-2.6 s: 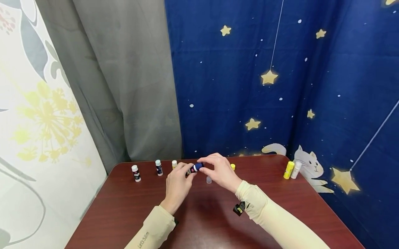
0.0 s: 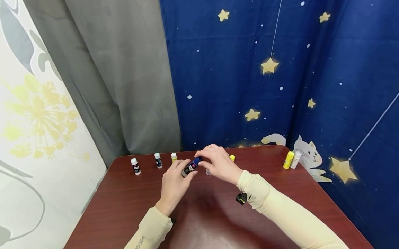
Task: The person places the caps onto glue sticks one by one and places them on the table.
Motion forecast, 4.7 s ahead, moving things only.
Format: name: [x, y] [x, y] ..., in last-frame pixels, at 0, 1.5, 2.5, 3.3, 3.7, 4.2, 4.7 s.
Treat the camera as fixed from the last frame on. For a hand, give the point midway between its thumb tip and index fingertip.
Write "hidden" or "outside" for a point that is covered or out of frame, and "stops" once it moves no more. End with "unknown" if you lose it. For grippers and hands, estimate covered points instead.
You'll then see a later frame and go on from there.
dark blue glue stick: [190, 169] [243, 144] [273, 147] [278, 156] [279, 160] stops
dark blue glue stick cap: [197, 161] [248, 137] [278, 140] [281, 149] [281, 152] stops
right hand: [193, 161] [244, 137] [273, 140] [276, 150] [277, 153] stops

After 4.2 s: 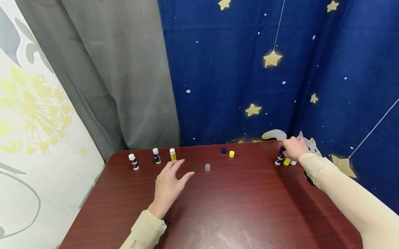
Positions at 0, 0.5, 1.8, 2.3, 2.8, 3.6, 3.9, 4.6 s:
left hand: [185, 167] [186, 168] [185, 166] [185, 164] [184, 162] [183, 161] [177, 158] [167, 151]
right hand: [278, 151] [280, 151] [273, 137] [264, 133] [249, 137] [226, 157] [223, 162] [230, 167]

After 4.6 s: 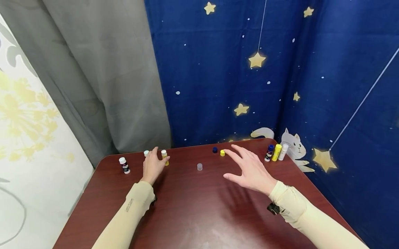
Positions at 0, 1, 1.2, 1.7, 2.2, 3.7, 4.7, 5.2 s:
yellow glue stick: [165, 158] [169, 157] [169, 157] [167, 157] [165, 153] [161, 160] [150, 162] [147, 161]
left hand: [159, 152] [162, 156] [161, 157] [161, 158] [161, 153] [170, 154] [171, 158] [172, 158]
right hand: [221, 164] [232, 174] [232, 174] [231, 175] [229, 174] [222, 165] [218, 143] [218, 147]

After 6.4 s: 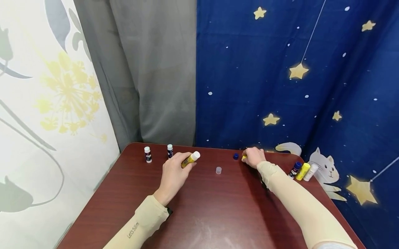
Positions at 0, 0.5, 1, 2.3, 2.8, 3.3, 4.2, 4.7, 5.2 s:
yellow glue stick: [190, 160] [195, 160] [199, 160] [199, 158] [203, 158] [207, 159] [210, 159] stops
yellow glue stick cap: [244, 158] [247, 151] [247, 146] [249, 150] [238, 150] [226, 154] [222, 156] stops
left hand: [191, 160] [195, 161] [199, 160] [198, 158] [201, 158] [205, 159] [207, 160] stops
right hand: [239, 158] [241, 151] [241, 146] [243, 150] [232, 150] [219, 154] [216, 157] stops

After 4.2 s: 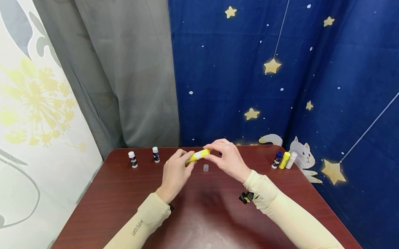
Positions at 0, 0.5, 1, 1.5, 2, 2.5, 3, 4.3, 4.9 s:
yellow glue stick: [195, 157] [195, 159] [196, 159] [197, 161] [196, 162] [197, 163] [198, 164] [214, 152] [241, 149]
yellow glue stick cap: [205, 153] [205, 154] [205, 155] [205, 157] [204, 158] [204, 159] [204, 160] [223, 147] [249, 143]
right hand: [200, 154] [200, 155] [200, 157] [200, 158] [200, 158] [200, 160] [199, 162] [218, 149] [243, 144]

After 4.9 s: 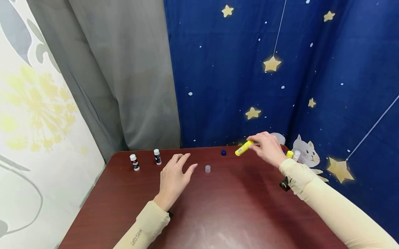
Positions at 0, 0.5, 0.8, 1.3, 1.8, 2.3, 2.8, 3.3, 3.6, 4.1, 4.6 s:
yellow glue stick: [243, 149] [256, 151] [262, 153] [268, 156] [270, 159] stops
yellow glue stick cap: [250, 143] [262, 144] [267, 146] [271, 149] [272, 152] stops
right hand: [244, 144] [257, 146] [263, 147] [267, 151] [269, 153] [270, 155] [270, 155] [265, 145] [258, 139] [230, 148] [217, 160]

